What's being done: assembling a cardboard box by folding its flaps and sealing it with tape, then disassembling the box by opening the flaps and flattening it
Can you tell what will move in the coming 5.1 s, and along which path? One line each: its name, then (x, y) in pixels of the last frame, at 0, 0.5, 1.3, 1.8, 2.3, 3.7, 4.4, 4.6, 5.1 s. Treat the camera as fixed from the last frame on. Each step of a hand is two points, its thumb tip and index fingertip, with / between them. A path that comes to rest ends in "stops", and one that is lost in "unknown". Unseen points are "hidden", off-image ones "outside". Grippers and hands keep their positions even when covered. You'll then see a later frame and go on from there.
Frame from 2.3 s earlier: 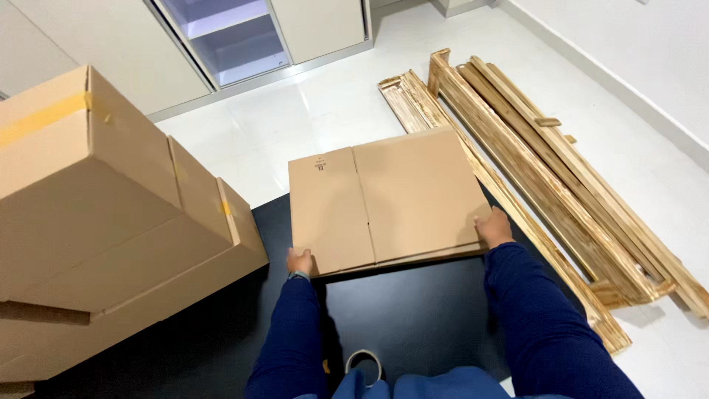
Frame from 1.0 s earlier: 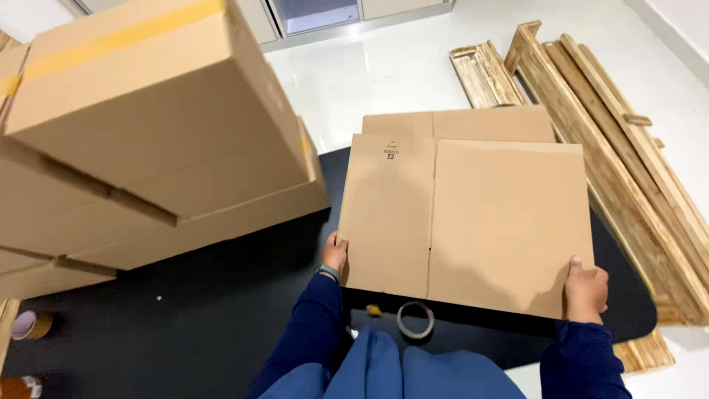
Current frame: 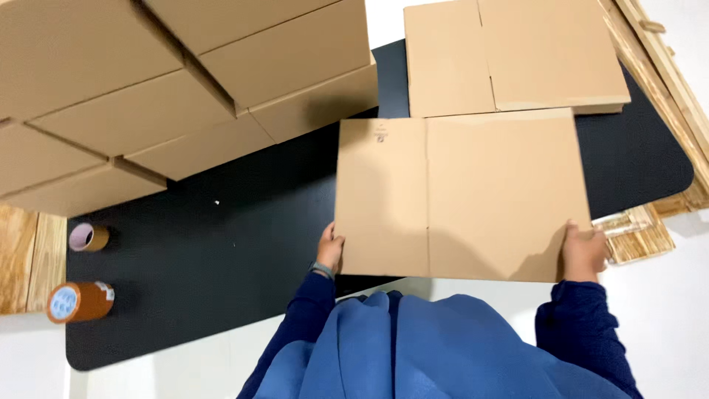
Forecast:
brown cardboard box: (459, 196) (371, 163) (313, 157) (309, 169) (301, 175) (275, 197) (260, 215) (261, 214) (273, 213)
left hand: (344, 237)/(340, 220) (263, 252)/(255, 247) (187, 221)/(175, 220) (171, 223)/(160, 219) (175, 230)/(154, 228) (227, 281)/(176, 273) (296, 279)/(308, 268) (296, 265)/(306, 262) (303, 235)/(306, 225)
right hand: (572, 221)/(591, 234) (491, 171)/(501, 169) (419, 147)/(427, 139) (423, 135)/(433, 103) (420, 93)/(436, 79) (313, 66)/(307, 58) (327, 222)/(341, 225) (330, 214)/(346, 220) (335, 211)/(352, 218)

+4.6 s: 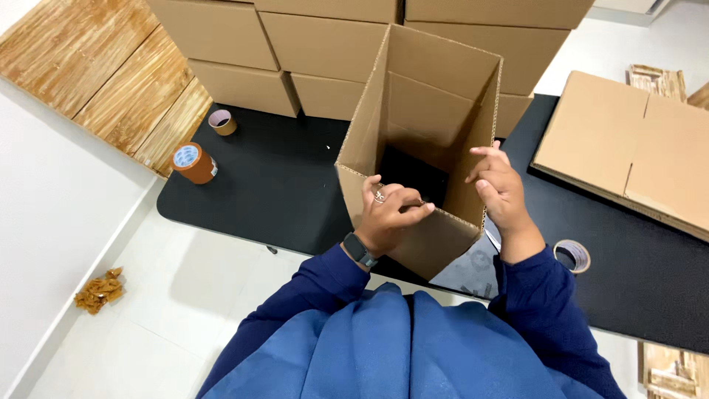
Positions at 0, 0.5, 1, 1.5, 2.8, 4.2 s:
left hand: (421, 208)/(433, 209) (425, 194)/(430, 188) (456, 267)/(447, 231) (415, 264)/(412, 231) (319, 182)/(314, 170) (328, 168)/(331, 147)
right hand: (478, 180)/(480, 196) (483, 180)/(485, 197) (471, 179)/(472, 195) (457, 188)/(457, 199) (534, 182)/(545, 150) (462, 173)/(472, 139)

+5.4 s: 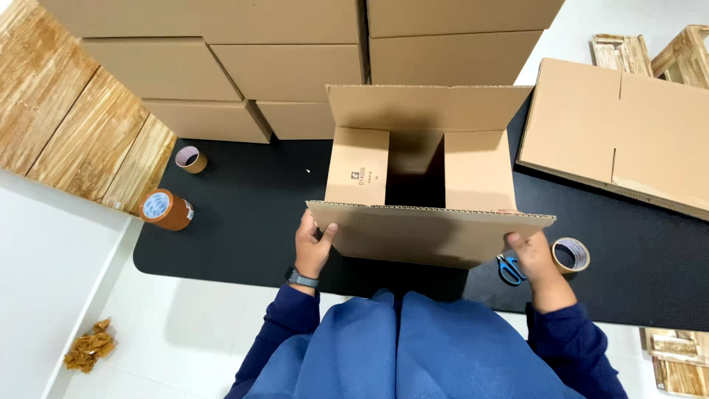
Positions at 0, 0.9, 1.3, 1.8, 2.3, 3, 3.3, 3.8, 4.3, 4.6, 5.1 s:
left hand: (338, 222)/(326, 207) (336, 211)/(326, 192) (377, 222)/(376, 205) (374, 221)/(375, 206) (373, 223)/(374, 209) (404, 209)/(395, 181) (419, 211)/(404, 180) (416, 211)/(403, 180) (414, 220)/(405, 185) (411, 218)/(404, 183) (402, 213)/(393, 181)
right hand: (509, 234)/(498, 219) (501, 218)/(526, 201) (494, 216)/(518, 189) (480, 120)/(495, 77) (459, 179)/(467, 149) (451, 199)/(455, 181) (453, 200)/(455, 181) (487, 212)/(504, 182) (521, 215)/(529, 189) (548, 245)/(553, 234) (546, 273)/(546, 269)

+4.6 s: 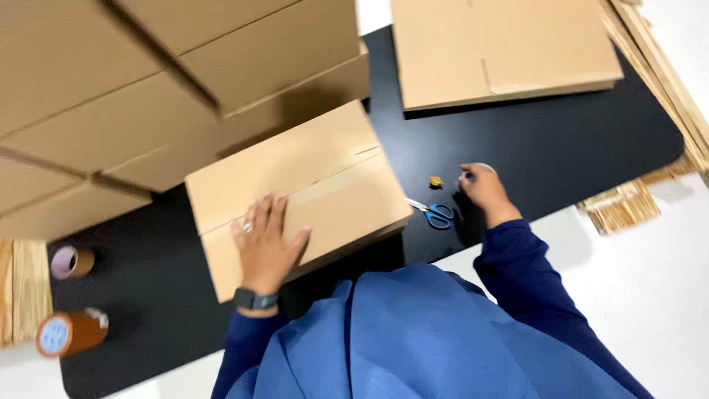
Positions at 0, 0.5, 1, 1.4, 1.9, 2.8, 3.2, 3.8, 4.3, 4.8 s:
brown cardboard box: (297, 202) (293, 205) (296, 199) (304, 197) (299, 198) (304, 193) (301, 194) (301, 187) stops
tan packing tape roll: (477, 177) (472, 184) (363, 138) (289, 189) (291, 188) (290, 184) (288, 187) (268, 198) (248, 190) (238, 196)
blue-handled scissors: (431, 212) (431, 212) (431, 212) (431, 212) (431, 212) (362, 138) (318, 158) (326, 150) stops
left hand: (309, 231)/(287, 199) (300, 228)/(279, 199) (306, 229)/(279, 198) (306, 225)/(269, 188) (305, 227)/(275, 185) (305, 223)/(272, 179) (304, 220)/(271, 176) (283, 212)/(258, 185) (253, 206)/(256, 204) (270, 205)/(261, 206)
right hand: (458, 177)/(459, 164) (469, 199)/(468, 196) (381, 167)/(385, 160) (314, 203)/(309, 196) (438, 177)/(435, 169) (363, 161)/(374, 124) (329, 186)/(315, 146) (288, 210)/(278, 186) (272, 217)/(263, 157) (273, 200)/(259, 175)

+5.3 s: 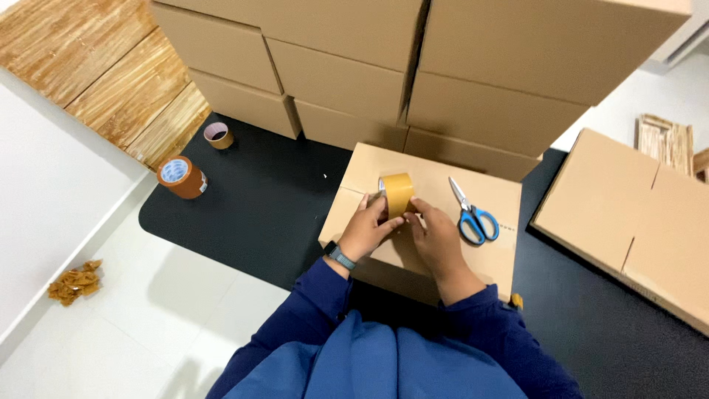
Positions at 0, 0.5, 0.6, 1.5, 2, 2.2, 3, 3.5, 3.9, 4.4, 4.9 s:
right hand: (409, 215)/(415, 202) (411, 216)/(415, 207) (411, 215)/(415, 207) (408, 215)/(412, 205) (415, 213)/(417, 200) (410, 215)/(411, 204) (406, 217)/(402, 210) (406, 219)/(403, 210) (399, 220)/(401, 216) (406, 221)/(402, 209) (405, 219)/(403, 210)

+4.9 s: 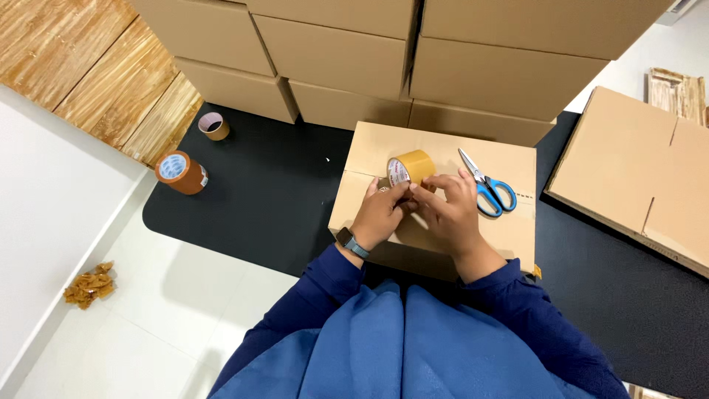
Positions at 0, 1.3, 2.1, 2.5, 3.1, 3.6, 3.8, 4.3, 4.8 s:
tan packing tape roll: (411, 171) (405, 174) (400, 172) (408, 172) (410, 178) (411, 179) (417, 176) (418, 176) (423, 181)
left hand: (405, 205)/(413, 185) (410, 204)/(404, 174) (393, 190)/(380, 176) (393, 188)/(382, 170) (386, 188)/(383, 176) (381, 188)/(387, 175) (379, 189)/(388, 180) (382, 190)/(378, 185) (362, 177)/(359, 179)
right hand: (417, 197)/(415, 188) (417, 197)/(413, 193) (404, 201)/(408, 190) (420, 204)/(415, 191) (412, 207)/(416, 194) (410, 209)/(419, 196) (411, 208)/(425, 196) (420, 204)/(432, 189) (402, 206)/(433, 200)

